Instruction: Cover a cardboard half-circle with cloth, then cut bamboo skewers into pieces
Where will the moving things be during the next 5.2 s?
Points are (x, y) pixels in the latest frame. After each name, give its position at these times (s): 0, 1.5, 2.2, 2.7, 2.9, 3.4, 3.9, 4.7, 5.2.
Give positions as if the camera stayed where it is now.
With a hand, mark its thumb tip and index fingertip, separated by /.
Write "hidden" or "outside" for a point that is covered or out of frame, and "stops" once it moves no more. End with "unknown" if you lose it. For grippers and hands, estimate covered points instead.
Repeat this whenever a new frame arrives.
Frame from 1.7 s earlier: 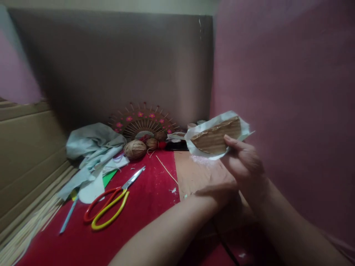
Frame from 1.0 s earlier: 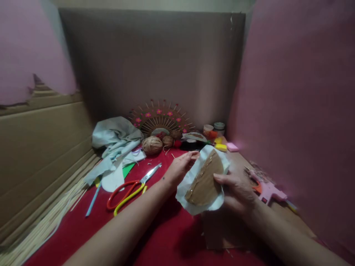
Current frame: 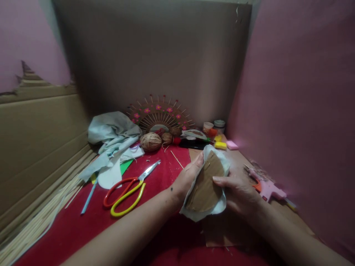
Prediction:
cardboard half-circle with pale blue cloth: (206, 184) (213, 183) (207, 189) (207, 189) (207, 188) (208, 187) (215, 173) (218, 170) (211, 177)
right hand: (214, 182)/(207, 165) (215, 178)/(208, 158) (212, 186)/(204, 165) (212, 187)/(203, 167) (212, 187)/(204, 166) (213, 184)/(205, 162) (220, 171)/(212, 152) (220, 166)/(215, 151) (215, 175)/(213, 159)

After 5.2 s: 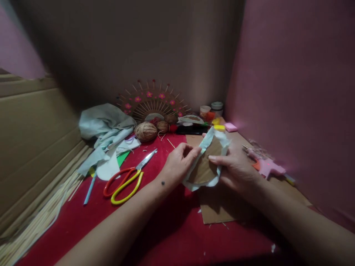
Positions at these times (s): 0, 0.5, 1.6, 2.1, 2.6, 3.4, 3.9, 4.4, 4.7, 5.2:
cardboard half-circle with pale blue cloth: (206, 160) (207, 158) (215, 150) (263, 117) (315, 100) (207, 149) (205, 158) stops
pink hot glue gun: (268, 166) (268, 166) (268, 166) (268, 166) (249, 149) (167, 145) (174, 144) (175, 143) (176, 145) (179, 146)
left hand: (200, 147)/(196, 153) (202, 147)/(200, 155) (198, 164)/(192, 170) (245, 183)/(241, 171) (234, 153)/(232, 143) (186, 158)/(187, 168) (189, 160)/(190, 158) (192, 157)/(187, 160) (189, 161)/(185, 170) (191, 162)/(185, 173)
right hand: (209, 158)/(206, 142) (209, 157)/(205, 138) (218, 148)/(219, 137) (269, 114)/(280, 85) (326, 100)/outside (210, 146)/(206, 133) (209, 158)/(203, 142) (209, 161)/(200, 146) stops

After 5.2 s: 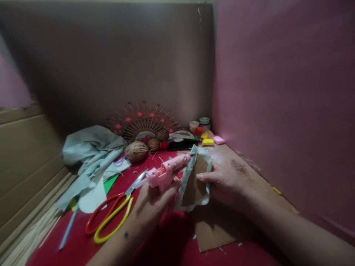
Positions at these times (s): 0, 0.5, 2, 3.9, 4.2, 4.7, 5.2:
cardboard half-circle with pale blue cloth: (196, 180) (195, 180) (198, 178) (198, 176) (184, 201) (185, 207) (187, 208)
pink hot glue gun: (166, 172) (164, 171) (170, 178) (245, 175) stops
left hand: (181, 184)/(176, 197) (178, 181)/(174, 193) (187, 187)/(181, 204) unknown
right hand: (198, 181)/(192, 167) (198, 180)/(192, 166) (199, 181)/(194, 167) (204, 171)/(194, 149) (188, 199)/(176, 180) (188, 206)/(179, 190) (189, 204)/(178, 189)

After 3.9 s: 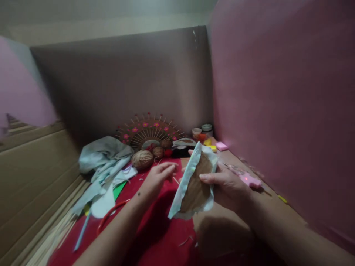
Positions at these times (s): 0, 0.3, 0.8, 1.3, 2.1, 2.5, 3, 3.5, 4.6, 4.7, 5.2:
cardboard half-circle with pale blue cloth: (196, 183) (184, 207) (186, 213) (187, 215) (188, 217) (188, 218) (189, 216) (189, 217) (193, 207) stops
right hand: (201, 178)/(192, 157) (188, 205)/(177, 187) (188, 212)/(180, 197) (189, 210)/(180, 196) (187, 212)/(182, 200) (188, 213)/(183, 199) (189, 211)/(183, 196) (188, 213)/(184, 201) (195, 204)/(184, 186) (195, 203)/(186, 187) (194, 204)/(187, 189)

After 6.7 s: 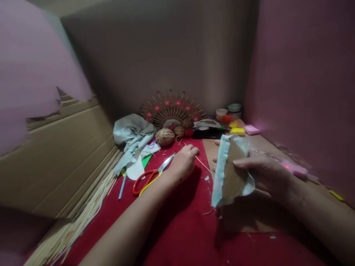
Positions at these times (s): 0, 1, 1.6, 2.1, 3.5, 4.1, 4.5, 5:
cardboard half-circle with pale blue cloth: (231, 170) (226, 194) (227, 194) (225, 195) (225, 190) (225, 190) stops
left hand: (195, 159)/(200, 158) (209, 151)/(211, 160) (216, 158)/(223, 166) (214, 153)/(212, 161) (215, 164)/(212, 152) (207, 158)/(211, 160) (210, 159)/(211, 164) (205, 158)/(208, 160)
right hand: (233, 164)/(218, 149) (229, 190)/(212, 177) (227, 186)/(214, 173) (225, 187)/(210, 172) (225, 186)/(210, 170) (224, 186)/(210, 171) (224, 187)/(209, 171) (227, 187)/(210, 171)

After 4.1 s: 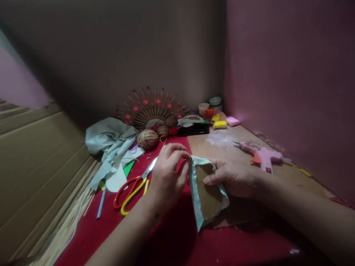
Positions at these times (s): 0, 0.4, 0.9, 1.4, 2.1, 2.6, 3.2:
left hand: (188, 159)/(192, 160) (191, 160)/(193, 164) (186, 159)/(189, 161) (193, 167)/(201, 156) (189, 154)/(189, 153) (189, 158)/(194, 160) (188, 157)/(190, 156)
right hand: (206, 186)/(193, 172) (206, 188)/(191, 171) (208, 187)/(192, 172) (208, 179)/(189, 161) (209, 187)/(196, 174) (207, 184)/(192, 169) (208, 182)/(190, 165)

